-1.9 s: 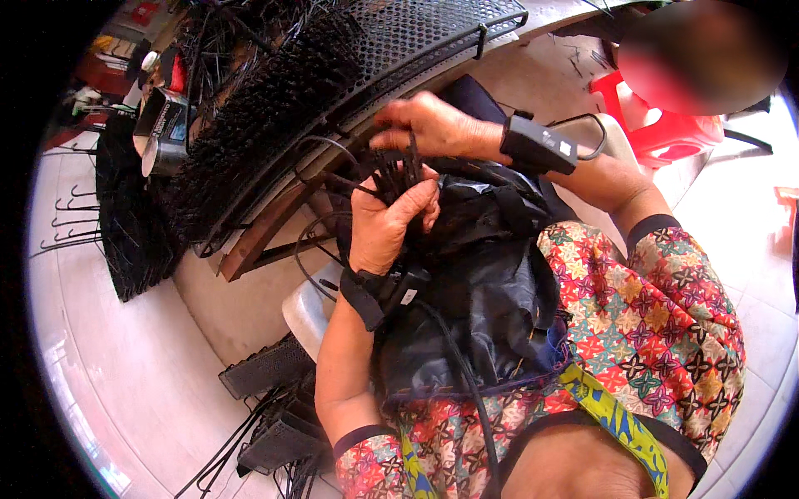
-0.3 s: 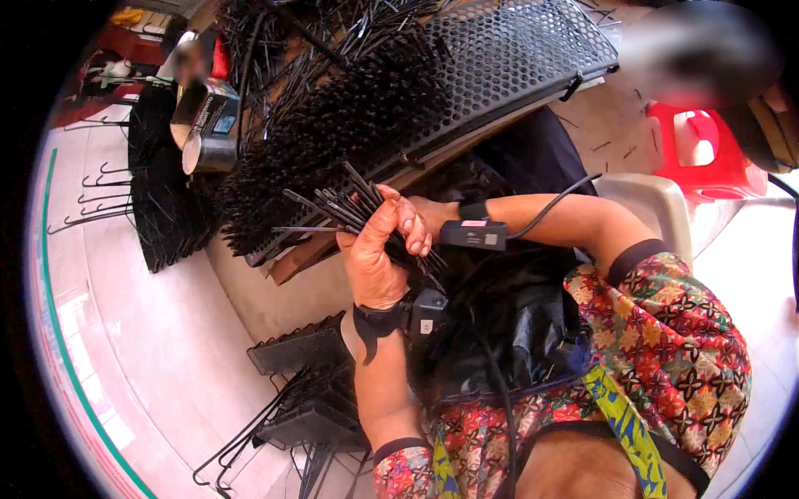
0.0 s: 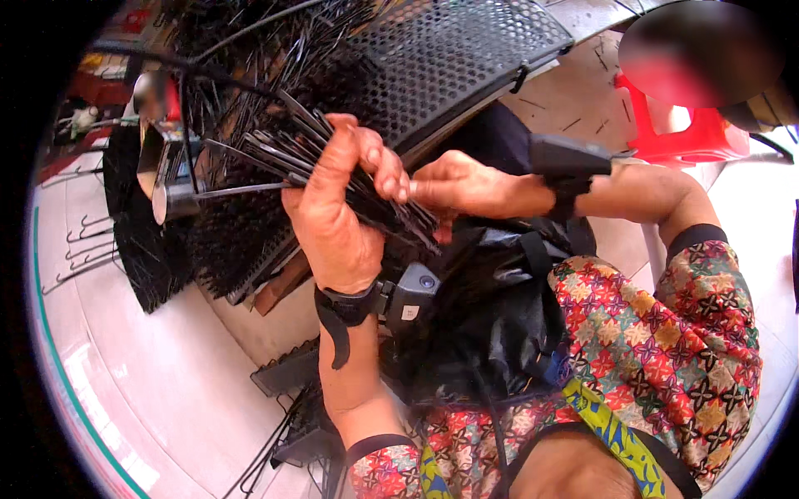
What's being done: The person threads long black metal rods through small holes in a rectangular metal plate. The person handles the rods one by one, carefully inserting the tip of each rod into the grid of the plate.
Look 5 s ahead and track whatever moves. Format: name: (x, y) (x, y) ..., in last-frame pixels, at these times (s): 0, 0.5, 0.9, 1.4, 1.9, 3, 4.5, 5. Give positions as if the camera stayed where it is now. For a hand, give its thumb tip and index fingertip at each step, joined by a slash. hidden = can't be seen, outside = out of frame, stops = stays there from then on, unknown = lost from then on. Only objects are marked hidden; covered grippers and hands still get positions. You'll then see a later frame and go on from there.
bundle of thin black rods: (343, 177) (413, 105) (412, 128) (440, 164) (434, 166) (443, 173) (460, 171) (443, 166)
thin black rod: hidden hidden hidden (455, 135) (450, 15) hidden hidden hidden
thin black rod: hidden hidden hidden hidden hidden hidden (401, 141) (387, 10)
left hand: (339, 130)/(350, 123) (443, 66)/(424, 54) (440, 97)/(444, 98) (479, 164)/(474, 161) (468, 162)/(467, 160) (480, 175)/(474, 170) (490, 177)/(490, 169) (469, 158)/(472, 150)
right hand: (403, 188)/(410, 216) (469, 100)/(440, 110) (479, 142)/(468, 163) (439, 119)/(446, 123) outside (358, 40)/(359, 26) (393, 134)/(380, 119) outside

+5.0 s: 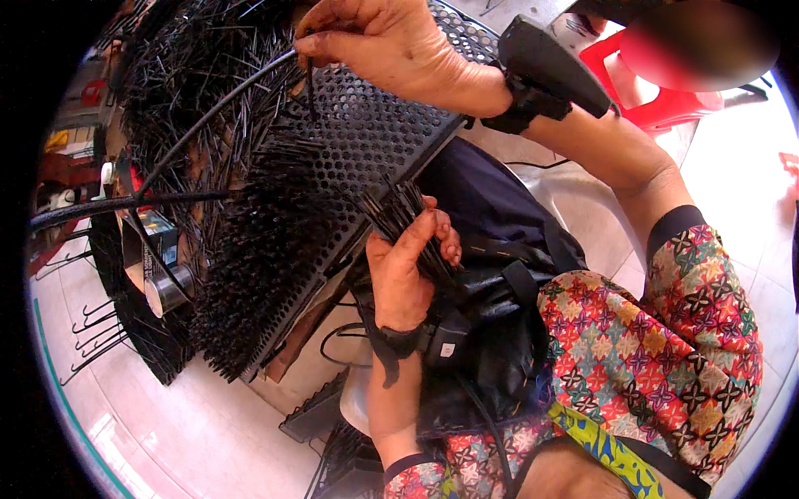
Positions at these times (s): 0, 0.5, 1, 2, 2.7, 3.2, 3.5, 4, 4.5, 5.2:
bundle of thin black rods: (407, 227) (407, 237) (400, 237) (360, 268) (367, 238) (384, 246) (382, 245) (373, 248) (388, 252) (397, 245)
perforated black metal plate rack: (327, 175) (327, 175) (327, 175) (311, 195) stops
thin black rod: hidden hidden (425, 194) (380, 221) (370, 158) (265, 130) hidden hidden hidden hidden
small bunch of black rods: hidden hidden hidden hidden hidden hidden hidden (384, 215) (311, 120) (267, 145)
left hand: (431, 216)/(434, 201) (438, 227)/(428, 208) (426, 220)/(415, 207) (384, 243)/(366, 235) (384, 215)/(378, 200) (395, 228)/(390, 211) (398, 228)/(395, 213) (397, 226)/(390, 208) (396, 227)/(400, 215) (409, 222)/(416, 207)
right hand: (297, 47)/(292, 40) (265, 96)/(253, 86) (291, 110)/(290, 95) (404, 63)/(419, 59) (365, 125)/(355, 111) (254, 112)/(243, 100) (279, 155)/(273, 144) (369, 200)/(370, 187) (298, 84)/(291, 69) (262, 127)/(246, 114)

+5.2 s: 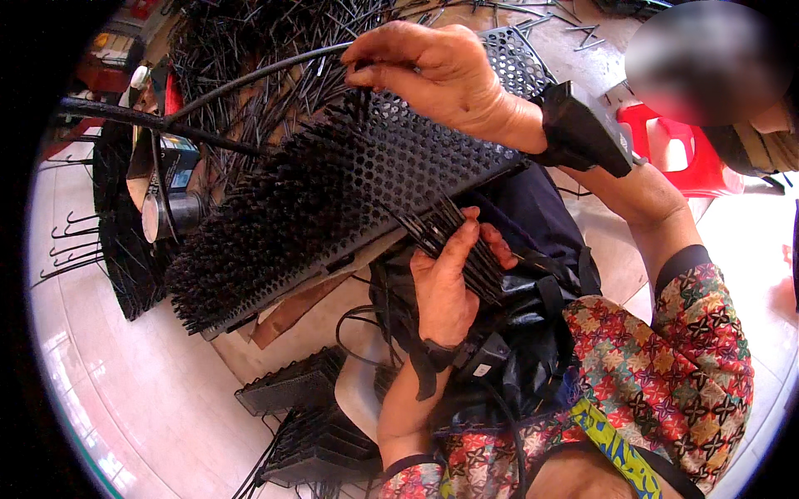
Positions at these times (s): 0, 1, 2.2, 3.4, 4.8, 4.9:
left hand: (470, 225)/(477, 213) (460, 220)/(458, 212) (451, 223)/(444, 211) (471, 224)/(468, 212) (464, 219)/(478, 216) (464, 217)/(478, 214)
right hand: (362, 77)/(351, 56) (371, 124)/(393, 93) (334, 99)/(313, 88) (458, 188)/(458, 177) (353, 77)/(350, 67) (359, 84)/(354, 73)

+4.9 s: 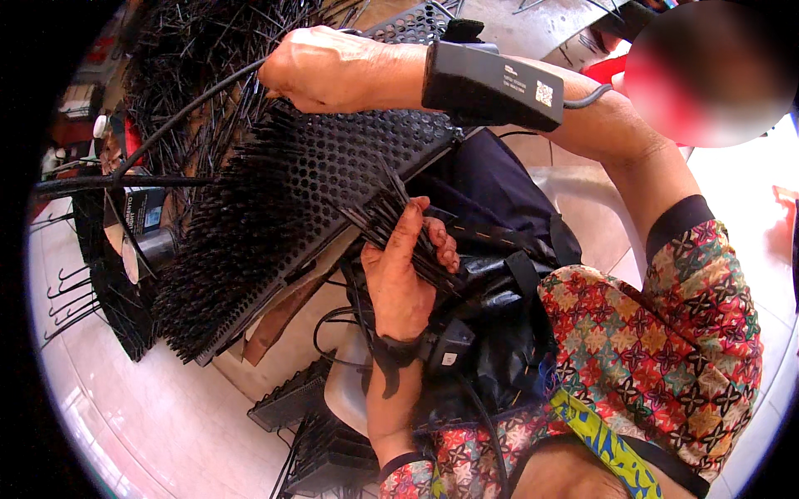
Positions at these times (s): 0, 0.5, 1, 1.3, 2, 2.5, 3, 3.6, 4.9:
small bunch of black rods: hidden hidden (422, 205) (388, 109) (273, 96) (274, 105) (287, 106) hidden hidden
small bunch of black rods: hidden hidden hidden hidden hidden hidden hidden (398, 192) (296, 78)
left hand: (410, 208)/(428, 201) (410, 217)/(420, 204) (428, 216)/(435, 205) (394, 209)/(411, 196) (401, 211)/(416, 200) (409, 215)/(419, 202) (407, 213)/(415, 199) (400, 211)/(410, 199) (402, 211)/(424, 204)
right hand: (286, 96)/(280, 86) (379, 180)/(383, 161) (391, 168)/(398, 169) (373, 81)/(374, 80) (269, 82)/(263, 65) (262, 92)/(268, 80) (277, 87)/(277, 73) (370, 171)/(387, 166) (286, 62)/(297, 48)

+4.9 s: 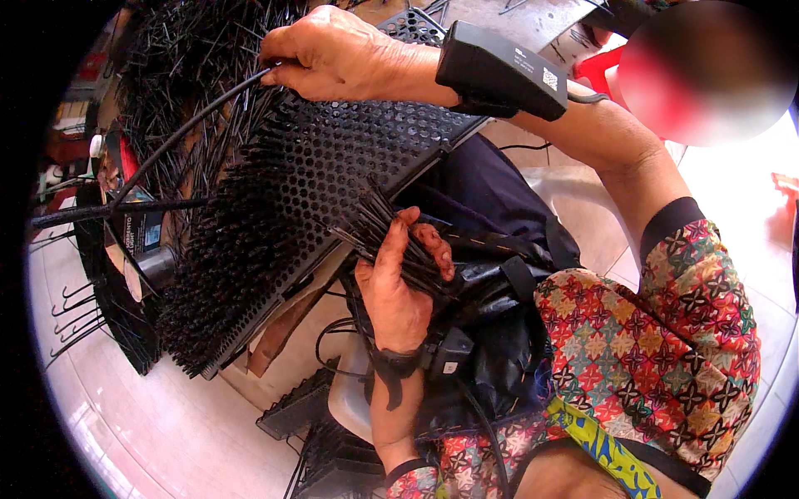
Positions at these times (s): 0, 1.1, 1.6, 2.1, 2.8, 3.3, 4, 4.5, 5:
bundle of thin black rods: (390, 240) (375, 250) (375, 248) (373, 248) (382, 258) (376, 260) (376, 258) stops
small bunch of black rods: hidden (387, 169) (307, 79) hidden hidden hidden hidden hidden hidden
small bunch of black rods: hidden hidden hidden hidden hidden (386, 205) (305, 95) (292, 105) (290, 103)
left hand: (394, 223)/(416, 214) (382, 224)/(396, 213) (380, 225)/(399, 217) (379, 228)/(398, 216) (404, 235)/(421, 222) (391, 231)/(400, 226) (386, 234)/(396, 221) (394, 234)/(401, 220) (394, 231)/(403, 220)
right hand: (271, 79)/(282, 64) (370, 128)/(367, 123) (304, 43)/(302, 31) (286, 92)/(290, 75) (367, 220)/(366, 202) (364, 192)/(369, 182) (298, 68)/(300, 62) (279, 88)/(278, 76) (272, 85)/(274, 77)

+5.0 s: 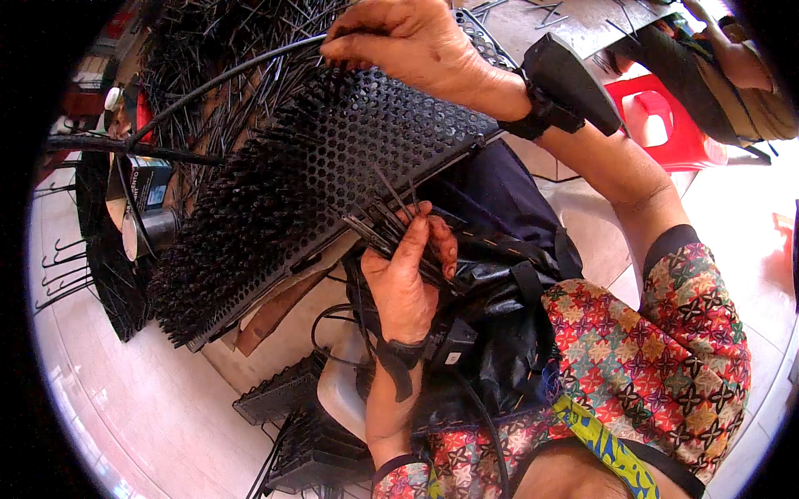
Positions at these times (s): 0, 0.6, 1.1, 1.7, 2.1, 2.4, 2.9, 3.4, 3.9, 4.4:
bundle of thin black rods: (399, 241) (394, 243) (386, 243) (384, 219) (383, 194) (389, 204) (415, 231) (409, 244) (405, 237) (406, 237)
small bunch of black rods: hidden hidden hidden hidden hidden hidden hidden (448, 193) (428, 58) (393, 26)
left hand: (418, 218)/(426, 210) (415, 223)/(423, 211) (405, 225)/(413, 214) (407, 225)/(421, 225) (388, 148)/(410, 141) (397, 167)/(417, 150) (438, 212)/(455, 200) (443, 220)/(447, 210) (431, 215)/(433, 210) (434, 217)/(433, 210)
right hand: (321, 52)/(323, 46) (287, 98)/(304, 82) (328, 176)/(342, 160) (383, 199)/(380, 195) (432, 125)/(392, 166) (422, 139)/(396, 164) (419, 191)/(423, 192) (441, 177)/(439, 169) (434, 26)/(434, 17) (394, 5)/outside

